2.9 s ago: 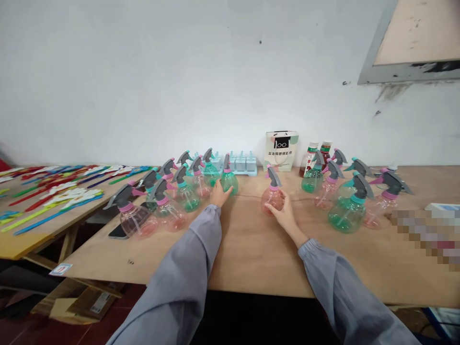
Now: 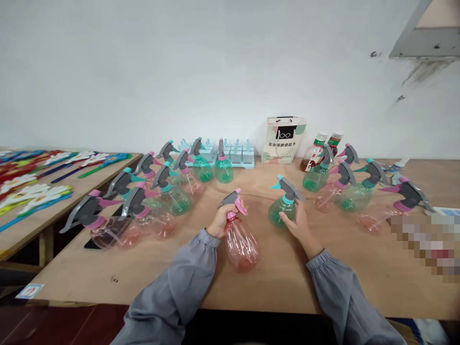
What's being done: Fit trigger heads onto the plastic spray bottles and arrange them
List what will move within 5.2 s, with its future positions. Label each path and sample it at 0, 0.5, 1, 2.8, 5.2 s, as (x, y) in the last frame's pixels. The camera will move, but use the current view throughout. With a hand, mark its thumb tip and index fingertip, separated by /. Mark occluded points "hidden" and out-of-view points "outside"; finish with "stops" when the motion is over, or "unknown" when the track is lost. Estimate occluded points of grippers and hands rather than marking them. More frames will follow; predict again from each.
pink spray bottle: (241, 240) (236, 244) hidden (213, 184) (213, 184)
green spray bottle with teal collar: (283, 207) (281, 209) (281, 209) (237, 229) (212, 222)
pink spray bottle: (332, 193) (332, 193) (332, 193) (330, 189) (278, 210)
right hand: (278, 212)/(287, 198) (278, 211)/(288, 197) (278, 210)/(288, 195) (314, 194)/(337, 184) (270, 221)/(282, 199)

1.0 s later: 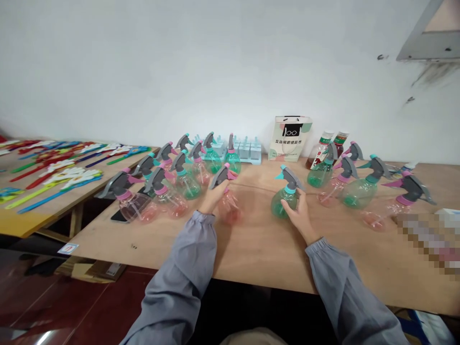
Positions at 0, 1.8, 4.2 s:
green spray bottle with teal collar: (285, 198) (243, 209) (221, 202)
pink spray bottle: (335, 187) (335, 184) (282, 200)
right hand: (282, 200)/(292, 188) (318, 188)/(342, 181) (274, 210)/(287, 191)

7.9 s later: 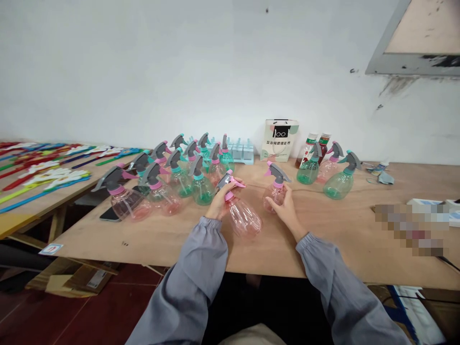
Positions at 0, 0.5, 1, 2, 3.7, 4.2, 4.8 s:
pink spray bottle: (242, 214) (243, 212) (198, 208) (189, 202) stops
pink spray bottle: (275, 194) (275, 193) (274, 193) (270, 194) (243, 218) (247, 218) (251, 214)
green spray bottle with teal collar: (309, 169) (309, 169) (309, 169) (309, 169) (290, 176) (278, 194) (278, 194)
left hand: (236, 181)/(238, 183) (238, 182)/(240, 185) (204, 184)/(204, 183) (222, 199)/(201, 183) (240, 186)/(244, 181) (240, 188)/(240, 189) (247, 185)/(247, 187)
right hand: (267, 198)/(280, 183) (267, 198)/(280, 183) (267, 198)/(280, 183) (263, 202)/(275, 184) (283, 177)/(296, 166) (271, 199)/(281, 183) (271, 200)/(281, 184)

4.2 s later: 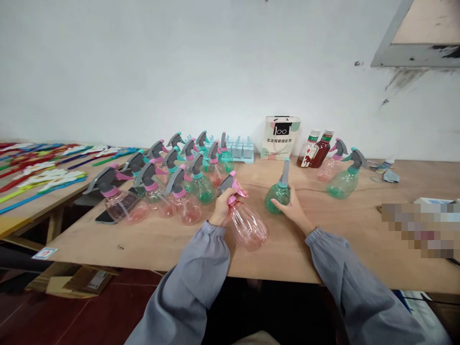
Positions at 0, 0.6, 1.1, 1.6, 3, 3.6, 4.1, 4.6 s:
pink spray bottle: (247, 221) (251, 217) (247, 220) (243, 214) (248, 155) stops
green spray bottle with teal collar: (279, 195) (279, 195) (279, 195) (279, 195) (278, 197) (268, 204) (254, 214) (250, 219)
green spray bottle with teal collar: (344, 180) (344, 180) (344, 180) (344, 180) (344, 180) (344, 180) (344, 180) (296, 189)
left hand: (239, 189)/(239, 190) (247, 186)/(247, 188) (243, 184)/(242, 192) (242, 182)/(241, 192) (256, 165)/(242, 154) (283, 205)/(271, 170) (256, 193)/(258, 181) (247, 190)/(254, 182)
right hand: (271, 199)/(282, 182) (272, 200)/(282, 183) (271, 200)/(283, 183) (271, 200)/(282, 183) (270, 203)/(280, 185) (257, 218)/(264, 190) (339, 178)/(367, 175) (289, 196)/(301, 184)

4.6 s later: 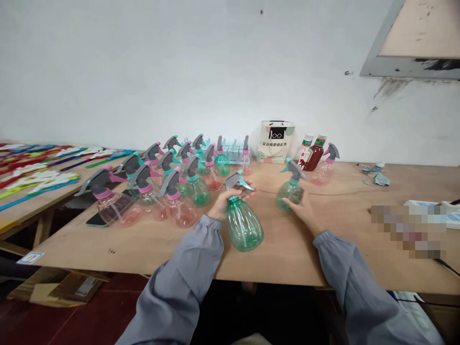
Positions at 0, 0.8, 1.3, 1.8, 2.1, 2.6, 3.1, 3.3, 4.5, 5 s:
green spray bottle with teal collar: (243, 220) (243, 227) (241, 225) (241, 228) (243, 222) (242, 203) (241, 177) (244, 172) stops
green spray bottle with teal collar: (290, 192) (275, 195) (274, 195) (274, 195) (274, 195) (275, 195) (276, 196) (276, 196) (239, 207) (239, 215)
pink spray bottle: (324, 169) (324, 169) (324, 169) (324, 169) (324, 169) (324, 169) (324, 169) (324, 169) (325, 166) (284, 190)
left hand: (241, 192)/(249, 184) (244, 201)/(249, 199) (241, 197)/(247, 193) (244, 199)/(251, 196) (237, 195)/(241, 193) (249, 192)/(246, 179) (249, 170)/(239, 168) (251, 166)/(241, 165) (249, 196)/(247, 183) (239, 191)/(242, 185)
right hand: (284, 198)/(295, 187) (269, 204)/(280, 188) (269, 204)/(279, 188) (270, 204)/(280, 188) (269, 204)/(280, 189) (270, 204)/(280, 188) (269, 204)/(279, 189) (269, 204)/(279, 190) (315, 169)/(336, 170) (276, 203)/(290, 187)

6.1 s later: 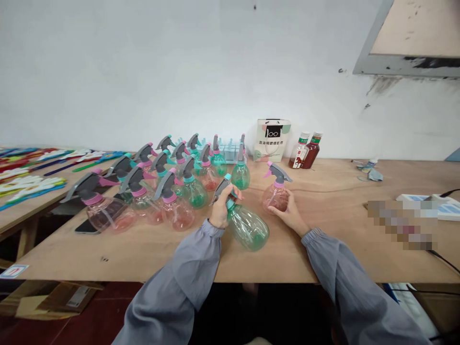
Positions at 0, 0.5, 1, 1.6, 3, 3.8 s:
green spray bottle with teal collar: (246, 222) (244, 226) (239, 218) (232, 200) (238, 193) (237, 191)
left hand: (234, 183)/(236, 195) (235, 187)/(238, 198) (234, 184)/(238, 194) (239, 189)/(229, 184) (246, 196)/(232, 179) (245, 196)/(232, 180)
right hand: (269, 208)/(281, 188) (269, 207)/(281, 189) (269, 207)/(281, 188) (272, 203)/(285, 182) (265, 179)/(265, 173) (271, 179)/(265, 170)

